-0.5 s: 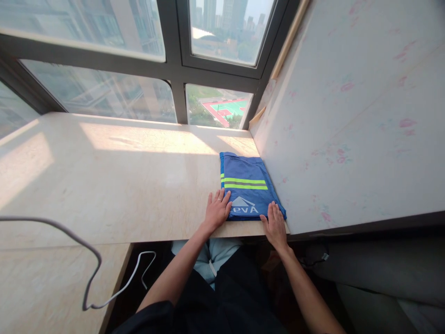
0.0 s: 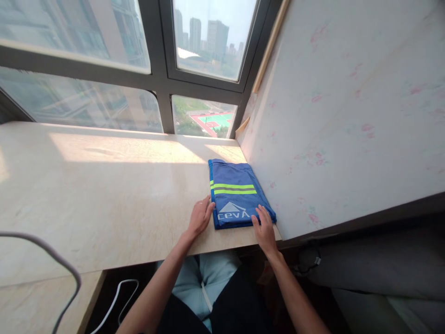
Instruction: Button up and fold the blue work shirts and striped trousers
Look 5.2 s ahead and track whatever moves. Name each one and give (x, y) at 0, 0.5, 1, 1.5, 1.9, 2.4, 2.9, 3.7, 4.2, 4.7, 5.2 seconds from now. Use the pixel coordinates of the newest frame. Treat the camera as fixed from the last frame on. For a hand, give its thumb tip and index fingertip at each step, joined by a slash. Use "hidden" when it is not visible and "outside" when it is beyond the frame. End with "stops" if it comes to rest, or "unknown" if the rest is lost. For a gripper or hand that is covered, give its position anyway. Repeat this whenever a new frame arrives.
blue work shirt with reflective stripes: (236, 194) (236, 194) (236, 194) (236, 194) (236, 194) (236, 194) (236, 194) (236, 194) (236, 194) (236, 194) (227, 185)
left hand: (212, 204)/(213, 196) (174, 217)/(179, 219) (175, 218)/(181, 219) (175, 218)/(182, 217) (175, 219)/(182, 218) (175, 220)/(180, 223) (175, 219)/(180, 220) stops
right hand: (253, 216)/(253, 208) (193, 220)/(189, 226) (192, 225)/(185, 228) (192, 224)/(184, 227) (193, 223)/(185, 227) (192, 223)/(184, 227) (192, 223)/(184, 227) (213, 241)/(207, 250) (251, 197)/(253, 188) (252, 192)/(252, 187) (238, 151)/(241, 143)

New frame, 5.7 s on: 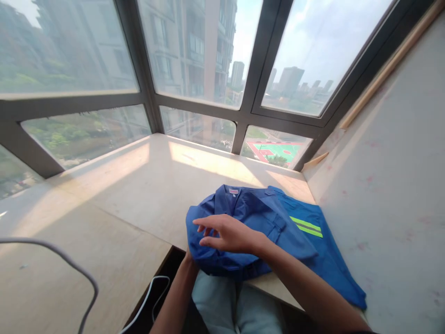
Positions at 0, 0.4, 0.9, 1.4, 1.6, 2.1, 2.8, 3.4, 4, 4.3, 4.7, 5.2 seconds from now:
blue work shirt with reflective stripes: (243, 227) (236, 233) (238, 206) (221, 208) (220, 208) (214, 209) stops
left hand: (197, 218)/(209, 220) (203, 221)/(203, 222) (194, 174)/(192, 177) (184, 196)/(178, 192) (208, 227)/(201, 215) (209, 255)/(207, 232) (217, 248)/(218, 236) (223, 239)/(228, 233) (234, 241)/(232, 233) (230, 239)/(234, 236) stops
right hand: (201, 243)/(189, 226) (255, 224)/(251, 209) (275, 180)/(271, 181) (226, 239)/(224, 242) (215, 255)/(217, 263) (232, 250)/(228, 238) (224, 246)/(223, 243) (231, 236)/(230, 242) (235, 231)/(235, 239) (235, 232)/(234, 239) (235, 231)/(233, 238) (236, 232)/(232, 236)

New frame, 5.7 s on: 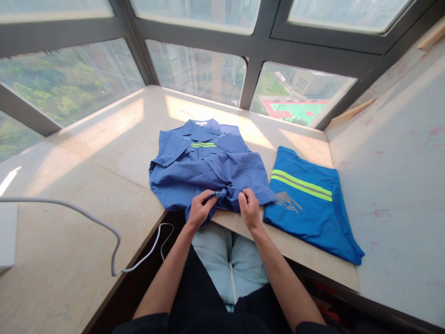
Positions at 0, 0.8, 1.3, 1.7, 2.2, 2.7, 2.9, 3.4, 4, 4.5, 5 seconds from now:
blue work shirt with reflective stripes: (209, 167) (208, 172) stops
left hand: (217, 197)/(219, 200) (216, 199)/(215, 192) (219, 199)/(223, 198) (224, 202)/(229, 197) (222, 200)/(227, 195) (221, 198)/(227, 200) stops
right hand: (241, 193)/(240, 199) (236, 228)/(236, 232) (225, 211)/(226, 194) (229, 199)/(224, 195) (232, 201)/(231, 201) (233, 205)/(231, 204) (230, 203)/(228, 203) (230, 200)/(227, 199) (230, 200)/(225, 195) (223, 205)/(222, 195) (226, 202)/(221, 198)

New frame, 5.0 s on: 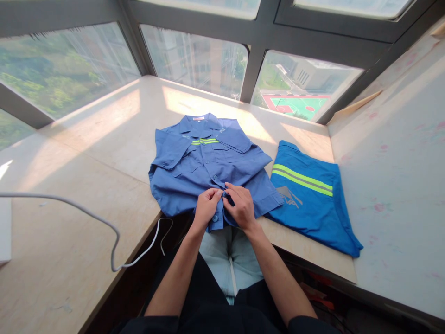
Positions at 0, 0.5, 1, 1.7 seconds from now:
left hand: (222, 192)/(224, 195) (221, 192)/(223, 195) (209, 201)/(211, 207) (225, 183)/(225, 182)
right hand: (226, 197)/(221, 193) (228, 195)/(223, 194) (241, 190)/(240, 189) (247, 186)/(244, 179)

